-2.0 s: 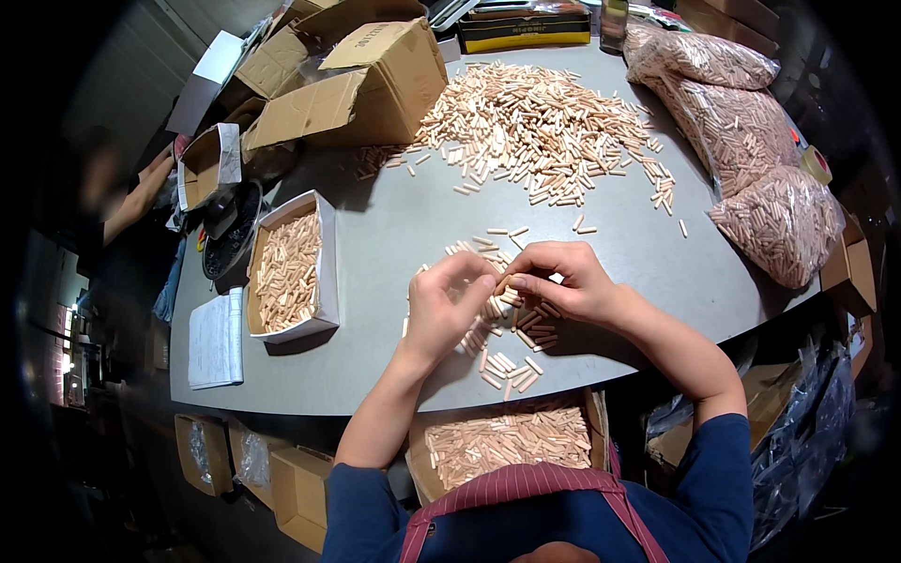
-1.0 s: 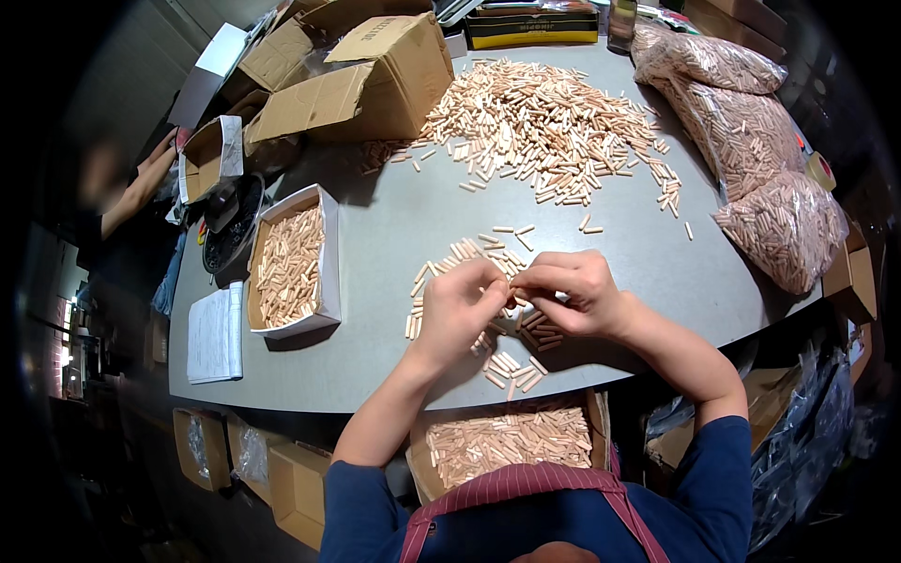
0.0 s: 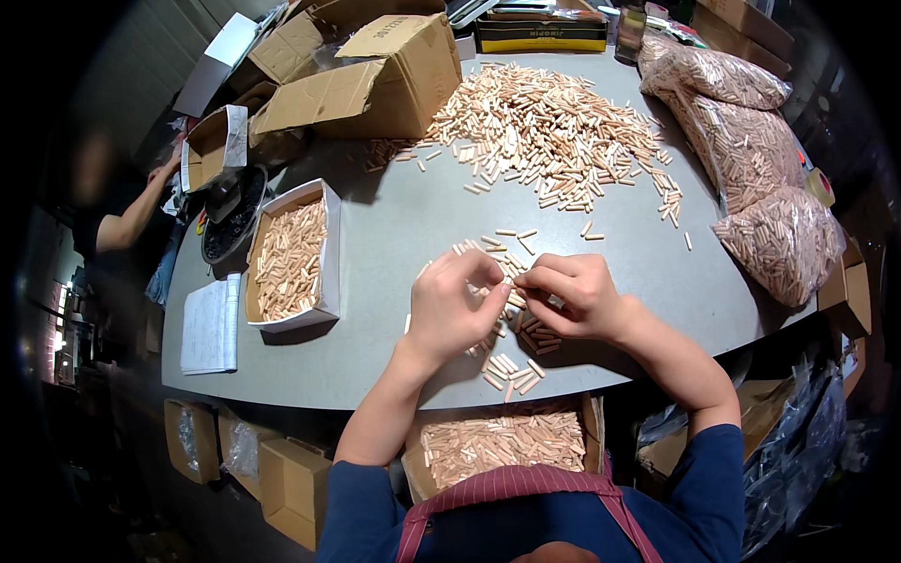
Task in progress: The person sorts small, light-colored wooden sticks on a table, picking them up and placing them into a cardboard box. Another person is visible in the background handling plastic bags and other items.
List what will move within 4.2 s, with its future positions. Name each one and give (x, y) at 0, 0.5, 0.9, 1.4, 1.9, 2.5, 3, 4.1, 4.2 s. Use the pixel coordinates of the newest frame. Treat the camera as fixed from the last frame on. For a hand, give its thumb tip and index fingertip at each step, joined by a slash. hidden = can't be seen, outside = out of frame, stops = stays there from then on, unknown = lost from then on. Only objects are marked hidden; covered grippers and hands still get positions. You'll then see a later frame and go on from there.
small batch of wooden sticks: (505, 322) (505, 322) (505, 322) (505, 322) (505, 322) (505, 322) (505, 322) (479, 304) (478, 303)
left hand: (499, 283)/(492, 276) (509, 289)/(499, 284) (514, 290)/(510, 288) (509, 296)/(512, 292) (503, 291)/(504, 284) (470, 240)/(479, 243) (492, 360)/(496, 352) (442, 371)/(399, 313) (443, 373)/(400, 314)
right hand: (528, 297)/(528, 290) (529, 295)/(528, 287) (536, 295)/(530, 290) (535, 304)/(524, 292) (526, 297)/(513, 282) (549, 243)/(537, 219) (551, 238)/(542, 227) (555, 227)/(547, 211) (556, 227)/(548, 212)

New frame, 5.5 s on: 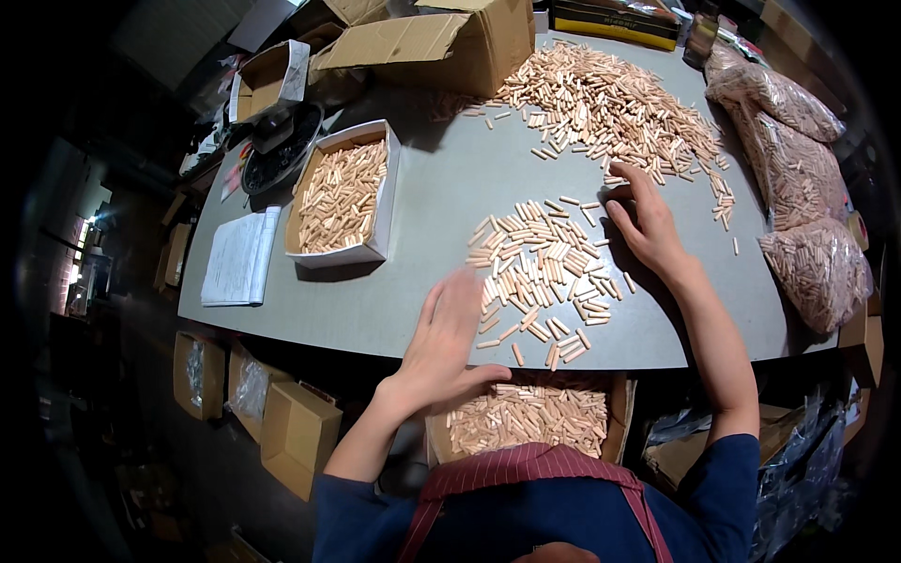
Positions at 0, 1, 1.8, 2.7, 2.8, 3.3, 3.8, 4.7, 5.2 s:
small batch of wooden sticks: (538, 272) (542, 270) (550, 265) (565, 276) (568, 276) (574, 290) stops
left hand: (506, 372)/(476, 279) (451, 341)/(463, 296) (507, 288)/(505, 219) (515, 398)/(513, 314) (508, 368)/(512, 298) (548, 211)/(550, 205) (547, 214)/(548, 207) (572, 234)/(573, 231) (566, 229)/(568, 228)
right hand: (614, 203)/(614, 168) (611, 204)/(607, 190) (604, 206)/(605, 179) (602, 207)/(601, 183) (599, 207)/(599, 183) (605, 210)/(601, 195) (599, 212)/(595, 194) (586, 236)/(583, 227) (582, 231)/(580, 225)

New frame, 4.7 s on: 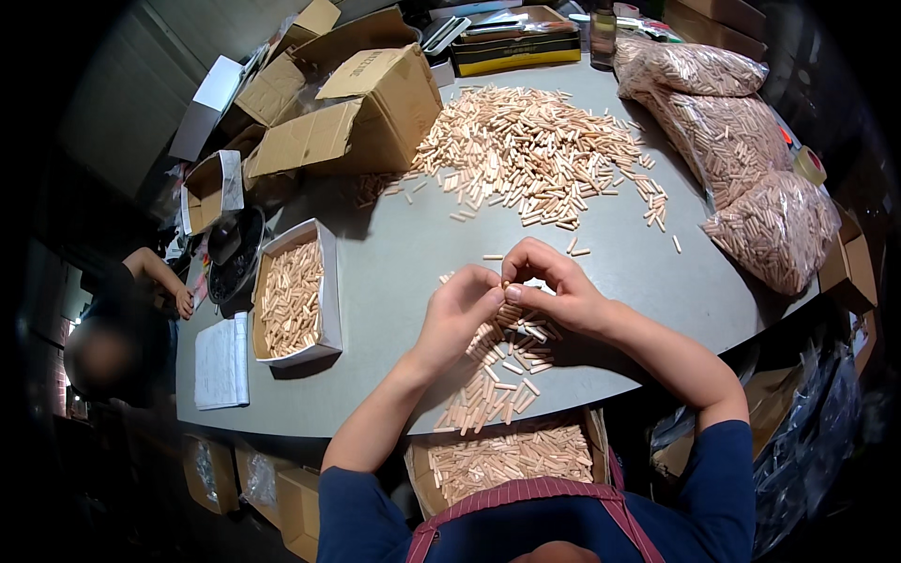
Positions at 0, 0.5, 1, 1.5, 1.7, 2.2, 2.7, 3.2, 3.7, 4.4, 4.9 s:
small wooden stick: hidden hidden hidden hidden hidden hidden hidden hidden (484, 307) (491, 288) hidden
left hand: (499, 290)/(501, 286) (493, 287)/(495, 285) (497, 295)/(494, 295) (492, 301)/(490, 299) (496, 292)/(493, 293) (483, 275)/(483, 285) (309, 258)/(318, 255) (478, 268)/(491, 262) (482, 273)/(500, 269) (483, 300)/(481, 297) (290, 264)/(299, 250)
right hand: (510, 291)/(507, 281) (507, 285)/(506, 278) (509, 299)/(512, 292) (519, 307)/(515, 299) (512, 290)/(514, 287) (512, 287)/(507, 285) (522, 254)/(513, 250) (503, 288)/(494, 276) (494, 305)/(492, 303) (507, 286)/(505, 289) (547, 224)/(536, 210)

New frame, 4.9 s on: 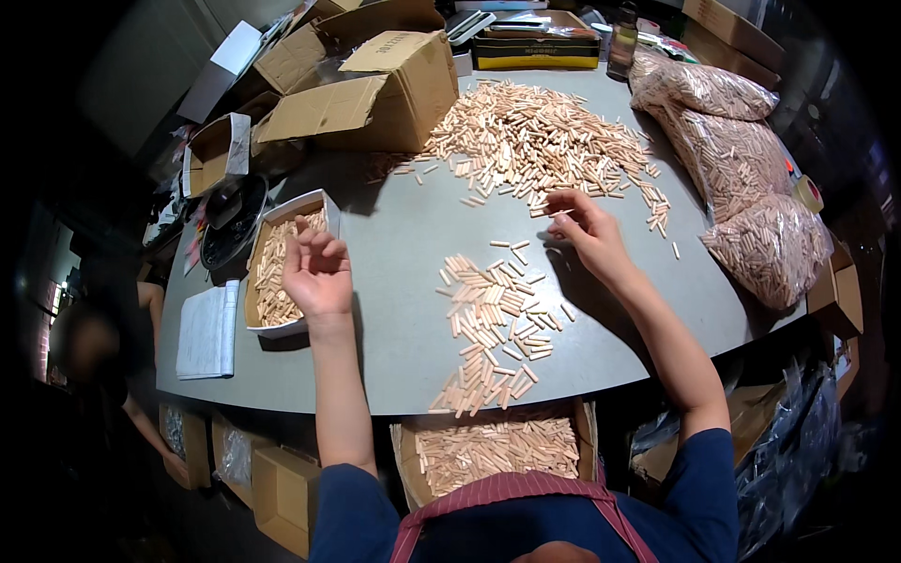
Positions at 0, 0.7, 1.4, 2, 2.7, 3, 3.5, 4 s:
small batch of wooden sticks: (493, 322) (493, 322) (479, 343) (490, 337) (497, 347) stops
left hand: (293, 231)/(304, 218) (496, 286)/(490, 274) (292, 231)/(316, 205) (444, 255)/(454, 236) (465, 389)/(444, 320) (378, 351)/(391, 322) (427, 359)/(399, 319) (437, 370)/(402, 321)
right hand: (555, 218)/(545, 203) (511, 279)/(513, 270) (493, 305)/(471, 285) (542, 220)/(523, 235) (538, 216)/(521, 228) (542, 215)/(526, 225) (539, 219)/(525, 229) (537, 223)/(524, 229)

